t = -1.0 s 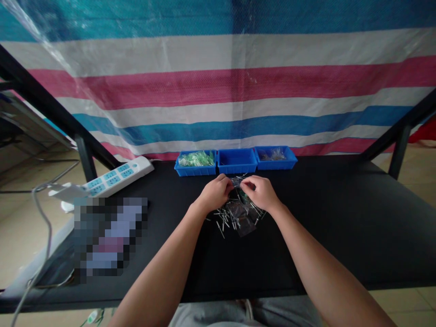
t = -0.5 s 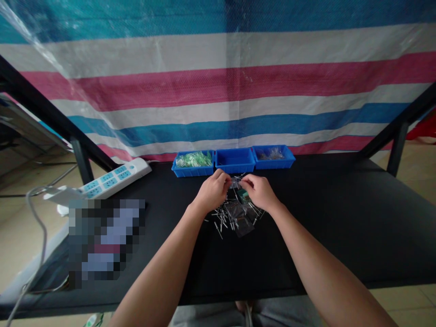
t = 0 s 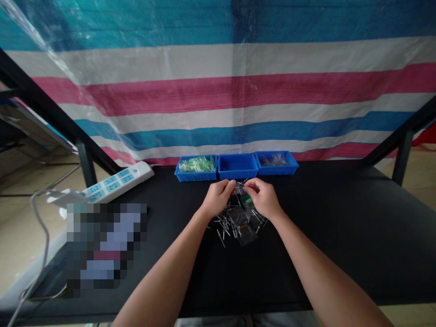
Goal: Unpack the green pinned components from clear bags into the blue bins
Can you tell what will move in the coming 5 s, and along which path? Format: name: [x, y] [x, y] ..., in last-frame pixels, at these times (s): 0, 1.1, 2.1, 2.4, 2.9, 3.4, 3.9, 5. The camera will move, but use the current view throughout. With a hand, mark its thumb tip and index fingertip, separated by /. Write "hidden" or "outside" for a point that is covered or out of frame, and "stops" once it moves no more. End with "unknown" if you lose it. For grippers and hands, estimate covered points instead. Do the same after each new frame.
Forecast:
thin pinned component: hidden hidden hidden hidden hidden hidden [240, 188] [224, 170]
left hand: [236, 182]/[234, 195] [239, 186]/[235, 186] [219, 188]/[228, 183] [225, 189]/[229, 186] [225, 188]/[226, 190] [238, 192]/[240, 193] [238, 189]/[238, 191] [221, 174]/[223, 174]

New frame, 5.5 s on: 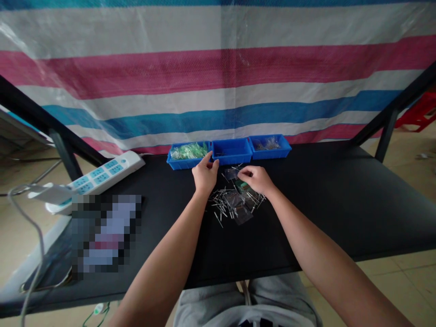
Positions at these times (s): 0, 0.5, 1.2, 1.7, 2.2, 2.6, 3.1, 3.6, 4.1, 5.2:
thin pinned component: hidden hidden hidden hidden [237, 172] [237, 170] [230, 156] [222, 151] hidden hidden
left hand: [217, 160]/[213, 153] [220, 175]/[224, 171] [229, 174]/[231, 176] [233, 171]/[232, 178] [233, 175]/[233, 175] [235, 177]/[238, 171] [234, 175]/[232, 163] [230, 172]/[225, 154] [221, 174]/[229, 170] [223, 177]/[230, 175]
right hand: [239, 175]/[237, 177] [241, 173]/[239, 176] [237, 172]/[238, 180] [238, 173]/[238, 176] [240, 171]/[241, 177] [239, 171]/[241, 174] [241, 168]/[241, 167] [239, 170]/[239, 167] [246, 165]/[244, 169] [241, 170]/[239, 172]

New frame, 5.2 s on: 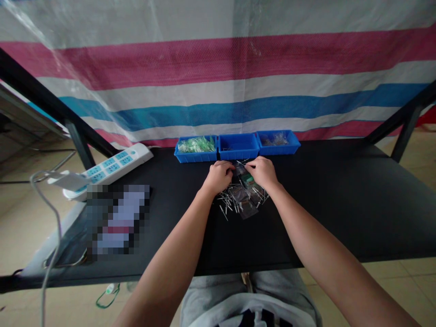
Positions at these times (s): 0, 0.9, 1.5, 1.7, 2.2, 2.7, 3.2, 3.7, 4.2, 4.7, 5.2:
thin pinned component: hidden hidden hidden [241, 166] [243, 167] [241, 166] [225, 144] hidden hidden hidden hidden
left hand: [228, 171]/[236, 170] [235, 164]/[234, 171] [237, 168]/[237, 167] [237, 168]/[239, 171] [240, 173]/[239, 174] [239, 169]/[237, 168] [238, 165]/[227, 147] [225, 166]/[231, 158] [231, 171]/[232, 163] [231, 172]/[231, 167] [235, 168]/[239, 170]
right hand: [246, 165]/[245, 167] [247, 166]/[246, 171] [245, 168]/[244, 171] [245, 168]/[244, 170] [246, 166]/[245, 168] [245, 166]/[245, 168] [246, 165]/[246, 169] [252, 162]/[250, 167] [252, 165]/[250, 168] [250, 166]/[248, 170] [249, 176]/[241, 167]

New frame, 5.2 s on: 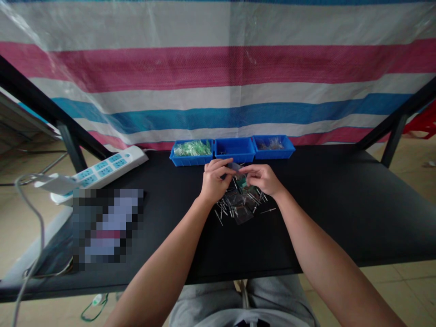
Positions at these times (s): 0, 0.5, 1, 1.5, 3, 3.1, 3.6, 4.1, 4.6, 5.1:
small clear plastic bag: [235, 168] [237, 177] [237, 180] [235, 177] [241, 176] stops
left hand: [231, 171]/[235, 174] [231, 175]/[235, 166] [225, 181]/[237, 176] [228, 174]/[237, 172] [225, 173]/[227, 168] [226, 174]/[229, 170] [227, 176]/[231, 173] [228, 175]/[231, 172] [233, 168]/[231, 181] [232, 169]/[234, 172]
right hand: [245, 180]/[237, 171] [243, 174]/[241, 174] [249, 181]/[234, 177] [238, 179]/[235, 181] [255, 164]/[253, 160] [252, 167]/[249, 163] [245, 173]/[242, 167] [251, 168]/[248, 171] [241, 171]/[239, 175] [240, 168]/[240, 177]

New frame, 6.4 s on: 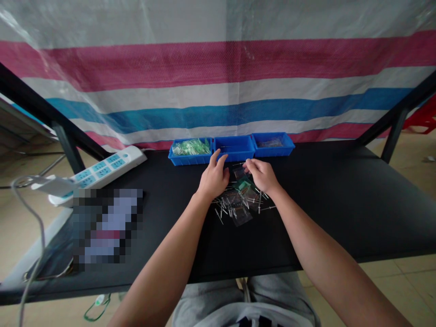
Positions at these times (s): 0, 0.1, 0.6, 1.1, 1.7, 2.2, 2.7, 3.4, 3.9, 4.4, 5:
left hand: [226, 169]/[228, 155] [226, 170]/[230, 159] [232, 177]/[238, 171] [227, 173]/[232, 165] [225, 172]/[228, 174] [231, 168]/[234, 166] [232, 167]/[234, 173] [228, 164]/[232, 162] [228, 163]/[221, 145] [220, 161]/[223, 155] [224, 161]/[217, 147]
right hand: [246, 160]/[243, 169] [247, 159]/[243, 167] [240, 174]/[238, 165] [242, 173]/[237, 173] [239, 173]/[235, 172] [240, 168]/[239, 172] [239, 168]/[239, 169] [242, 167]/[242, 166] stops

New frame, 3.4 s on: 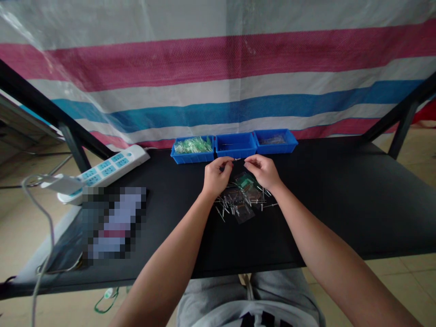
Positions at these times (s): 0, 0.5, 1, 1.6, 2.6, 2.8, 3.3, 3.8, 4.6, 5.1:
clear bag with green component: [246, 183] [246, 183] [246, 183] [246, 183] [246, 183] [246, 182] [236, 176] [237, 171] [243, 171] [242, 169]
clear bag with brownish component: [245, 213] [245, 213] [245, 213] [245, 213] [245, 213] [243, 213] [247, 199] [247, 193] [248, 196] [248, 196]
pile of loose metal pins: [233, 201] [233, 201] [233, 201] [233, 201] [233, 201] [233, 199] [234, 186] [233, 176] [234, 180] [233, 180]
left hand: [230, 162]/[234, 160] [230, 161]/[223, 143] [223, 159]/[225, 153] [226, 158]/[219, 144] [231, 180]/[227, 168] [224, 213]/[221, 173] [239, 201]/[235, 167] [239, 194]/[237, 165] [219, 169]/[224, 166] [221, 175]/[228, 171]
right hand: [244, 164]/[244, 163] [244, 166]/[243, 168] [245, 165]/[244, 169] [246, 166]/[243, 169] [244, 173]/[240, 164] [250, 203]/[246, 165] [230, 187]/[231, 167] [232, 178]/[233, 163] [254, 157]/[253, 161] [238, 177]/[242, 164]

